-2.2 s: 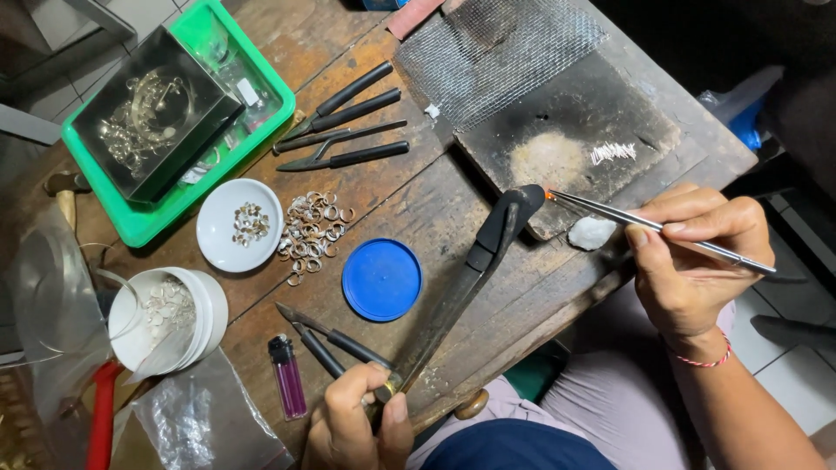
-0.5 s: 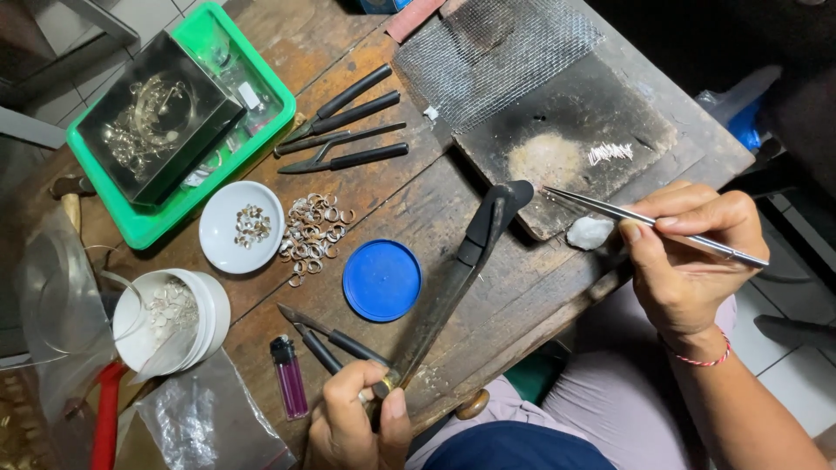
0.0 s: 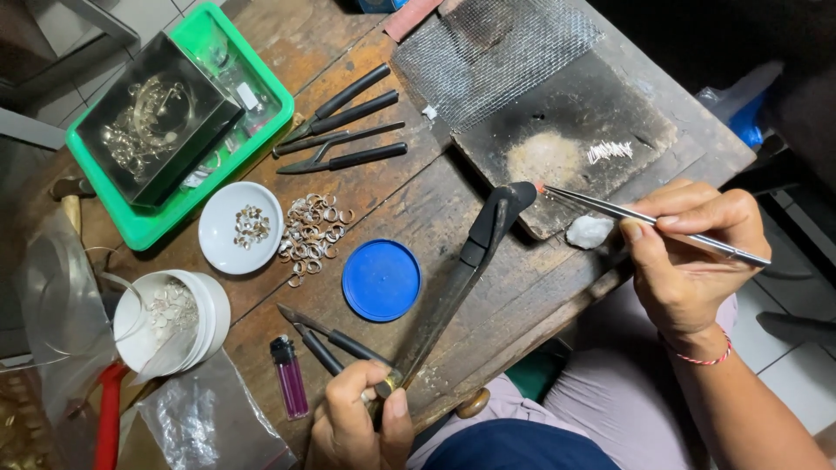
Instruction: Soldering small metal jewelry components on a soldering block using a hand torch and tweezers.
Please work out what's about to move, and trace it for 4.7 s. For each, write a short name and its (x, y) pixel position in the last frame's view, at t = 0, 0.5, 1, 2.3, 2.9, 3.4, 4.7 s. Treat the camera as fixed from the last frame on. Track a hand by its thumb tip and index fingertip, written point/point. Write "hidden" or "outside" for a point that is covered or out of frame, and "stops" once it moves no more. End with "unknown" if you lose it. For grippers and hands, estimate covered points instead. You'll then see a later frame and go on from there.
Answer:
black hand torch: (455, 283) (455, 283) (456, 284) (403, 271) (431, 282) (459, 281) (459, 285)
steel tweezers: (656, 225) (655, 224) (655, 226) (726, 202) (729, 187) (636, 309) (560, 307)
left hand: (394, 393)/(379, 370) (395, 393)/(375, 372) (396, 393)/(381, 371) (360, 401)/(337, 385) (372, 397)/(350, 382) (388, 412)/(365, 381) (388, 414)/(369, 380)
right hand: (630, 218)/(676, 229) (630, 218)/(672, 228) (630, 217)/(675, 228) (694, 184)/(756, 200) (682, 167)/(768, 170) (600, 297)/(645, 306) (528, 301)/(541, 312)

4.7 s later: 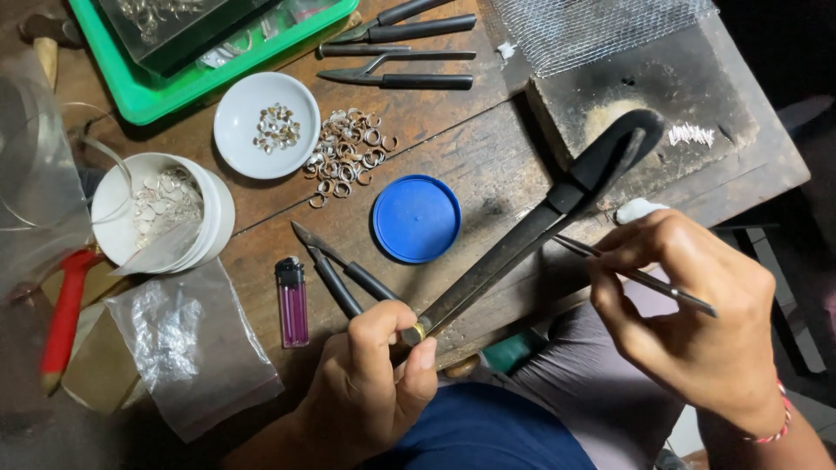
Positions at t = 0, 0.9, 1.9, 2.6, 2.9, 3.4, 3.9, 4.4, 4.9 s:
black hand torch: (529, 232) (493, 226) (492, 224) (509, 236) (507, 234) (500, 235) (511, 239) (493, 226) (494, 227)
steel tweezers: (635, 274) (723, 213) (736, 214) (735, 217) (741, 216) (778, 214) (757, 208) (804, 215) (792, 216)
left hand: (425, 351)/(407, 314) (420, 339)/(399, 316) (422, 338)/(396, 313) (428, 335)/(413, 312) (428, 335)/(408, 311) (427, 334)/(405, 310) (428, 336)/(409, 314) (419, 333)/(393, 309) (421, 333)/(395, 313)
right hand: (598, 263)/(613, 276) (702, 199)/(737, 222) (715, 202)/(756, 223) (713, 205)/(751, 226) (720, 205)/(760, 223) (751, 206)/(796, 217) (732, 196)/(773, 212) (769, 214)/(816, 218) (761, 218)/(803, 219)

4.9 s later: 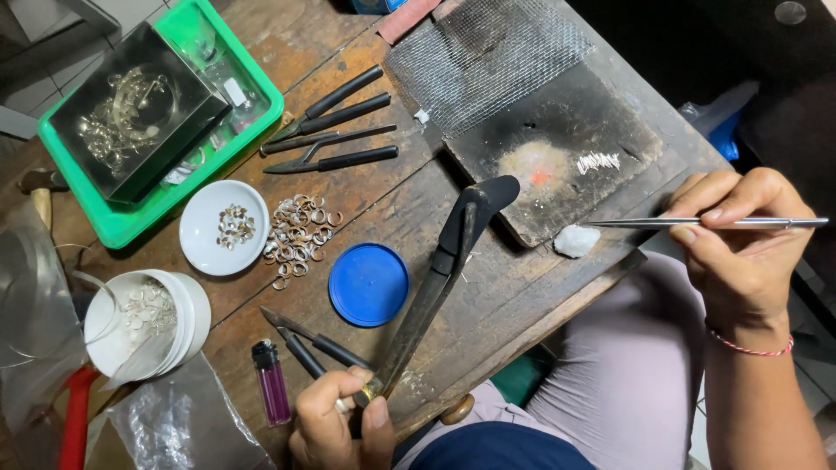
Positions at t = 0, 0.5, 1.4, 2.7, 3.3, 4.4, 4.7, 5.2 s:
steel tweezers: (705, 222) (678, 210) (661, 218) (645, 216) (642, 219) (645, 216) (647, 212) (662, 203)
left hand: (376, 399)/(356, 381) (375, 402)/(364, 383) (380, 401)/(372, 382) (375, 397)/(360, 378) (386, 394)/(373, 376) (386, 395)/(373, 373) (378, 396)/(366, 373) (384, 397)/(372, 376)
right hand: (679, 228)/(716, 224) (652, 204)/(695, 210) (636, 211)/(677, 221) (620, 207)/(663, 219) (618, 208)/(658, 221) (618, 206)/(659, 218) (621, 205)/(662, 216) (636, 196)/(682, 202)

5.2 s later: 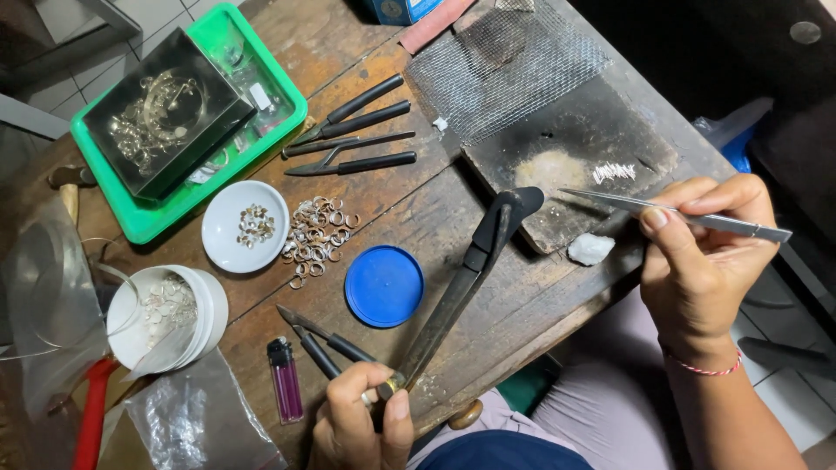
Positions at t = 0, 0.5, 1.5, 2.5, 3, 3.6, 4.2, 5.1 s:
black hand torch: (461, 286) (464, 287) (436, 283) (469, 292) (467, 290) (470, 290) (471, 289) (462, 286)
steel tweezers: (675, 214) (668, 218) (688, 211) (673, 233) stops
left hand: (397, 396)/(386, 376) (398, 395)/(387, 374) (383, 399)/(363, 380) (399, 404)/(387, 381) stops
right hand: (650, 206)/(695, 213) (641, 207)/(688, 219) (670, 211)/(709, 210) (650, 227)/(694, 237) (651, 226)/(695, 236) (649, 226)/(694, 235) (648, 228)/(693, 237) (650, 221)/(696, 231)

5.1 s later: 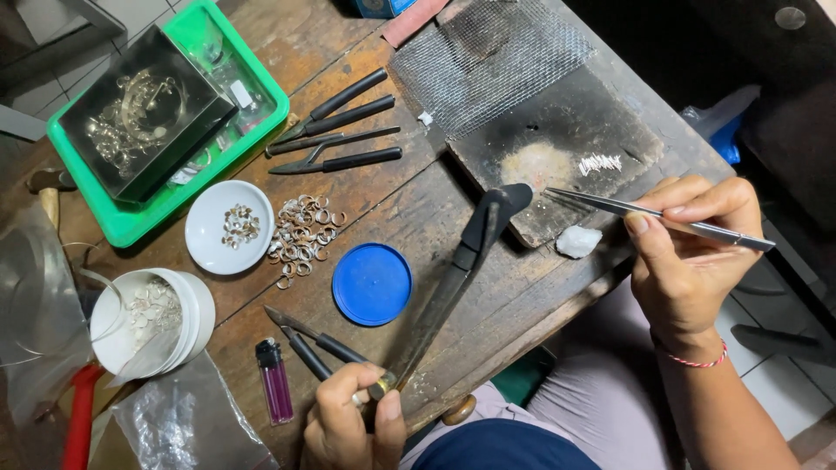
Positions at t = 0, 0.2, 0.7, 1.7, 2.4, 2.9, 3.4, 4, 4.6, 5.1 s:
black hand torch: (449, 282) (458, 282) (454, 281) (424, 277) (438, 276) (434, 274) (432, 274) (436, 272) stops
steel tweezers: (660, 218) (661, 217) (658, 217) (712, 199) (561, 316) (470, 291) (471, 312) (556, 324) (552, 327) (548, 326)
left hand: (389, 397)/(373, 374) (395, 396)/(381, 374) (391, 393)/(378, 372) (371, 405)/(355, 382) (382, 406)/(360, 373) (374, 407)/(354, 370) stops
right hand: (635, 211)/(681, 221) (634, 210)/(680, 220) (633, 212)/(679, 221) (685, 184)/(754, 188) (538, 318)/(551, 321) (515, 316)/(491, 301) (499, 338)/(488, 322) (529, 314)/(551, 321) (530, 317)/(552, 328) (524, 312)/(542, 326)

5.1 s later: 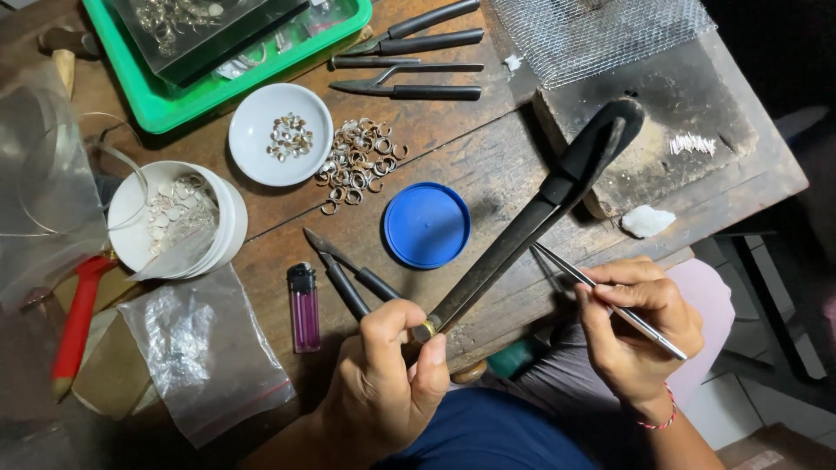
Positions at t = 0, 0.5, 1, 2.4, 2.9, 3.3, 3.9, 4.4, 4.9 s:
black hand torch: (529, 219) (528, 216) (513, 227) (516, 235) (524, 235) (522, 233) (529, 239) (527, 234) (497, 221)
steel tweezers: (610, 300) (610, 298) (786, 240) (741, 223) (741, 222) (739, 224) (742, 222) (741, 220) (779, 227)
right hand: (584, 283)/(605, 299) (580, 281)/(593, 295) (743, 213)/(789, 235) (723, 208)/(748, 228) (720, 208)/(749, 228) (716, 210)/(747, 229) (720, 208)/(749, 228) (719, 212)/(747, 229) (759, 224)/(810, 221)

